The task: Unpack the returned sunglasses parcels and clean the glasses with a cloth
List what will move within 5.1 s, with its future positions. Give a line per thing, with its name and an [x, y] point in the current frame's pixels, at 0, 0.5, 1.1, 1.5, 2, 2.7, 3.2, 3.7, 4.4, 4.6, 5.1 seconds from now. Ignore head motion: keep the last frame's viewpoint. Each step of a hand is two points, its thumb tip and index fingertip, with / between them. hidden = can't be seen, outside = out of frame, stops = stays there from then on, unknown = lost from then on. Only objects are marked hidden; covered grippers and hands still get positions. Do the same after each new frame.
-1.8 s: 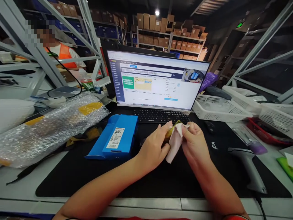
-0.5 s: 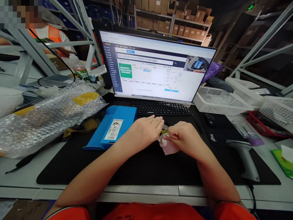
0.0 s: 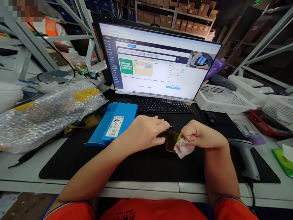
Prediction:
yellow sunglasses lens: [169, 138] [168, 134] [167, 133] [170, 142] [170, 139] [170, 138] [171, 136] [167, 126] [168, 134] [169, 135] [170, 129]
white cleaning cloth: [183, 148] [198, 123] [176, 120] [170, 139] [176, 143] [182, 146] [187, 148] [192, 105] [176, 146] [182, 144] [187, 140]
left hand: [163, 134]/[168, 127] [158, 130]/[165, 122] [159, 131]/[163, 126] [166, 135]/[162, 132] [168, 135]/[166, 130] [164, 133]/[164, 131] [161, 129]/[163, 127] [154, 122]/[160, 118] [165, 132]/[168, 127] [163, 132]/[167, 127] [162, 127]/[166, 123]
right hand: [180, 147]/[198, 137] [193, 114]/[192, 108] [176, 114]/[179, 118] [167, 136]/[170, 138] [177, 140]/[185, 133] [180, 144]/[195, 138] [190, 143]/[204, 137] [200, 99]/[203, 101] [174, 141]/[185, 137] [178, 142]/[192, 135] [186, 136]/[202, 129]

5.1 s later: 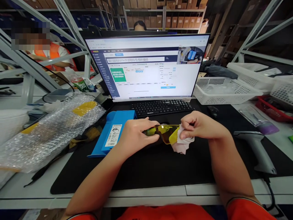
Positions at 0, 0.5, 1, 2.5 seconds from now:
yellow sunglasses lens: [164, 133] [161, 116] [164, 116] [158, 133]
white cleaning cloth: [183, 141] [180, 107] [166, 122] [159, 128]
left hand: [156, 131]/[160, 126] [149, 122]/[151, 113] [157, 125]/[155, 123] [154, 132]/[158, 127]
right hand: [181, 138]/[198, 128] [189, 98]/[186, 107] [168, 119]/[185, 126] [159, 135]/[172, 136]

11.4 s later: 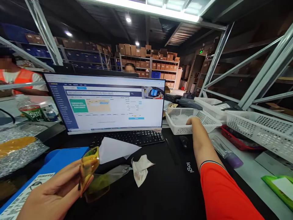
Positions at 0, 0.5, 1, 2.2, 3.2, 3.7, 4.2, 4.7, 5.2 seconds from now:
yellow sunglasses lens: [89, 167] hidden hidden [139, 189] [144, 165] [139, 161] [141, 169] [141, 173] [143, 176]
translucent white lens sleeve: [114, 150] [114, 150] [114, 150] [98, 175] [108, 188] [113, 182] [121, 183] [124, 190] [126, 188]

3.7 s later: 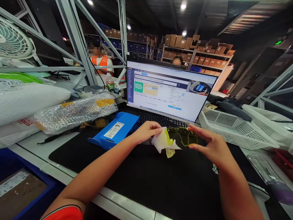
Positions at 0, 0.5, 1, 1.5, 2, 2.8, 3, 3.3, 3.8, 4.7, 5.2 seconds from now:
yellow sunglasses lens: [180, 136] [181, 141] [183, 144] [185, 145] [181, 141] [176, 144] [177, 141] [171, 124] [173, 123] [163, 131] [166, 132]
translucent white lens sleeve: [162, 141] [168, 143] [170, 147] [171, 147] [170, 147] [167, 148] [168, 147] [166, 138] [170, 135] [165, 131] [169, 129]
left hand: [165, 129]/[162, 132] [174, 132]/[172, 136] [177, 134]/[174, 140] [176, 133]/[173, 139] [177, 135]/[175, 138] [179, 136]/[176, 140] [178, 133]/[174, 136] [168, 122]/[166, 123] [169, 125]/[165, 122] [160, 118]/[158, 121] [157, 129]/[156, 120]
right hand: [190, 144]/[189, 125] [192, 147]/[188, 130] [194, 147]/[188, 132] [193, 153]/[187, 133] [190, 148]/[185, 130] [181, 152]/[178, 133] [184, 148]/[183, 127] [179, 138]/[180, 143] [181, 132]/[179, 136] [179, 122]/[178, 127] [172, 127]/[174, 125]

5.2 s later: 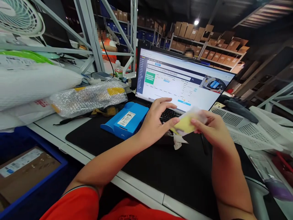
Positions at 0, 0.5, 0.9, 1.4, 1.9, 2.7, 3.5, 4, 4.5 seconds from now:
yellow sunglasses lens: [185, 125] [164, 136] [158, 144] [156, 136] [161, 144] hidden hidden hidden hidden
translucent white lens sleeve: [187, 122] [165, 136] [159, 144] [157, 136] [162, 144] hidden hidden hidden hidden
black zippered glasses case: [166, 139] [166, 139] [166, 139] [166, 139] [166, 139] [160, 144] [163, 124] [177, 152] [176, 159]
left hand: [178, 121]/[176, 113] [147, 148]/[153, 146] [148, 157]/[151, 152] [145, 151]/[149, 147] [155, 155]/[158, 133] [158, 158]/[154, 129] [163, 129]/[157, 118] [166, 155]/[176, 141] [169, 162]/[178, 150]
right hand: [191, 120]/[191, 119] [175, 133]/[174, 128] [164, 139]/[163, 136] [166, 138]/[162, 130] [167, 152]/[164, 146] [165, 158]/[160, 132] [185, 128]/[176, 121] [165, 122]/[161, 127] [173, 131]/[179, 137]

